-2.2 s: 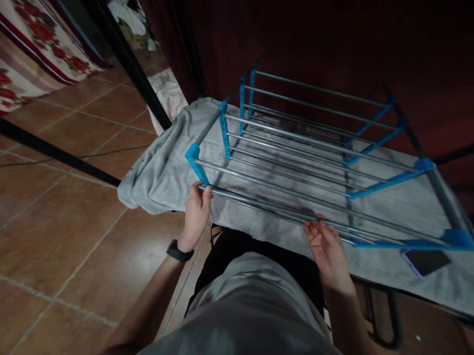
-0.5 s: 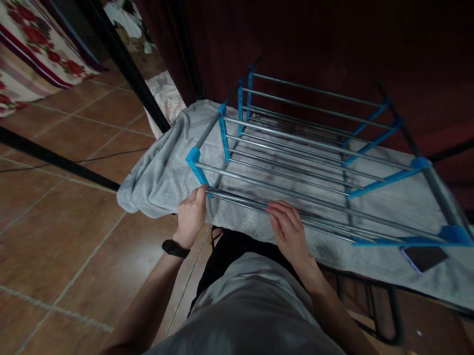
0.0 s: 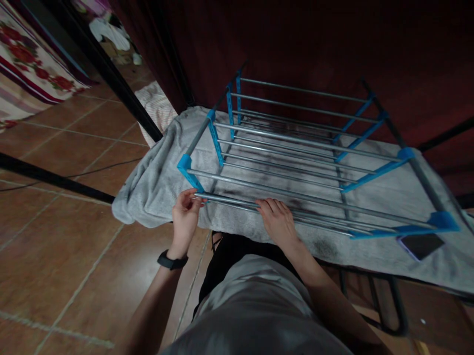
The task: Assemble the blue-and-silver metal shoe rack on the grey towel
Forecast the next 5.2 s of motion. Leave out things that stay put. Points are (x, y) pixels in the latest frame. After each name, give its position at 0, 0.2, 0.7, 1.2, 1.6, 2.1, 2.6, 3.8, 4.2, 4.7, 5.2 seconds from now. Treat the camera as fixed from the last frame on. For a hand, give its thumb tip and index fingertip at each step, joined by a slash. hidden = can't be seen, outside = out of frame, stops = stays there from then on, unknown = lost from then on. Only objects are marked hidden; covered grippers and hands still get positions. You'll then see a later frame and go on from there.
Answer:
left hand: (201, 198)/(197, 191) (203, 197)/(196, 192) (199, 193)/(195, 191) (200, 192)/(194, 192) (195, 186)/(198, 179) (196, 187)/(198, 183) (195, 185)/(197, 178) (192, 176)/(193, 173) (179, 168)/(193, 168) stops
right hand: (261, 211)/(256, 205) (260, 209)/(256, 204) (261, 208)/(257, 202) (243, 206)/(233, 196) (246, 204)/(233, 194) (247, 203)/(235, 195) (211, 193)/(203, 187) (201, 185)/(196, 183) (188, 186)/(195, 183) (192, 185)/(195, 184) (191, 183)/(197, 184)

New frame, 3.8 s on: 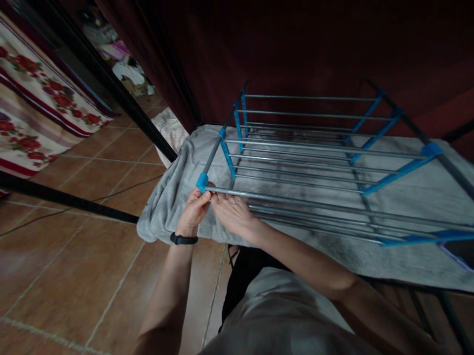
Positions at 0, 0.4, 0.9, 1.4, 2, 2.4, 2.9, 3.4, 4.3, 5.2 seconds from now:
left hand: (210, 194)/(210, 191) (198, 188)/(210, 186) (200, 187)/(211, 187) (201, 186)/(210, 188) (201, 187)/(209, 188) (201, 187)/(209, 188) (202, 186)/(210, 189) (201, 187)/(210, 187) (218, 213)/(213, 212) (226, 214)/(226, 212)
right hand: (218, 201)/(213, 200) (206, 203)/(212, 199) (210, 202)/(213, 200) (209, 200)/(214, 200) (211, 198)/(213, 199) (215, 198)/(214, 196) (219, 204)/(223, 202) (217, 204)/(221, 202) (291, 235)/(282, 225) (276, 223)/(272, 218)

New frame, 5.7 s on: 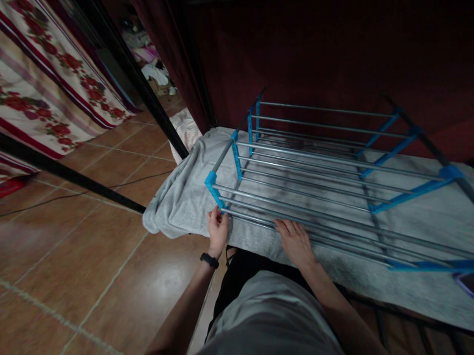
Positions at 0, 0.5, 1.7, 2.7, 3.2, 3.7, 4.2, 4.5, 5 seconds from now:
blue-and-silver metal shoe rack: (313, 183) (312, 184) (312, 181) (304, 176) (310, 179) stops
right hand: (279, 231)/(275, 223) (279, 231)/(275, 223) (280, 229)/(274, 221) (292, 230)/(288, 223) (329, 248)/(322, 237) (406, 262)/(404, 256) (407, 259)/(397, 257) (407, 260)/(397, 257) (409, 259)/(398, 262)

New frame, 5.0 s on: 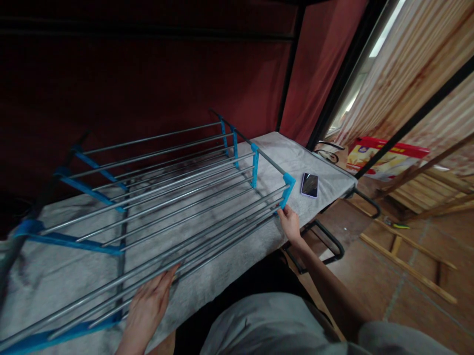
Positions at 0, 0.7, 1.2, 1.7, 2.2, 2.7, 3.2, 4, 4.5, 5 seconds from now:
left hand: (167, 285)/(178, 266) (167, 286)/(179, 266) (169, 285)/(181, 266) (187, 284)/(192, 268) (144, 333)/(145, 322) (114, 337)/(114, 328) (117, 330)/(119, 330) (199, 269)/(202, 260) stops
right hand: (279, 209)/(279, 214) (279, 209)/(278, 213) (279, 210)/(278, 213) (279, 221)/(277, 210) (230, 263)/(223, 255) (219, 265)/(213, 262) (218, 263)/(214, 260) (233, 256)/(225, 252) (280, 217)/(279, 214) (277, 217)/(279, 215)

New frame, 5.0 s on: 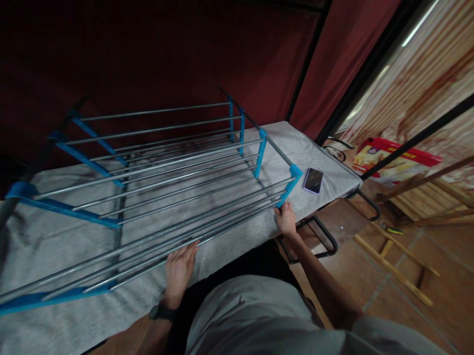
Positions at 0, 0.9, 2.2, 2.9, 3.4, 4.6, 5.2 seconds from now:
left hand: (197, 250)/(199, 243) (196, 254)/(199, 243) (193, 257)/(201, 246) (192, 258)/(200, 247) (161, 274)/(169, 263) (117, 293)/(117, 284) (112, 297)/(116, 286)

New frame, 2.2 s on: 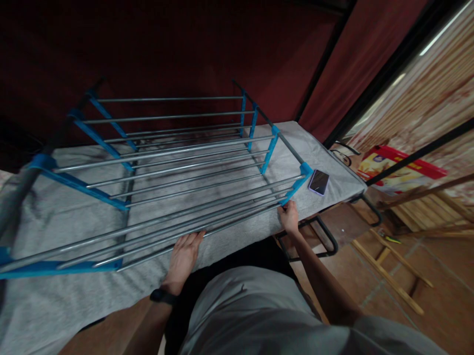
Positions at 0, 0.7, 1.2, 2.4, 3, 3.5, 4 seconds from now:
left hand: (198, 243)/(205, 234) (197, 244)/(204, 234) (167, 256)/(174, 247) (124, 270)/(124, 262) (119, 273)/(122, 264) (111, 275)/(95, 277) (110, 277)/(110, 271)

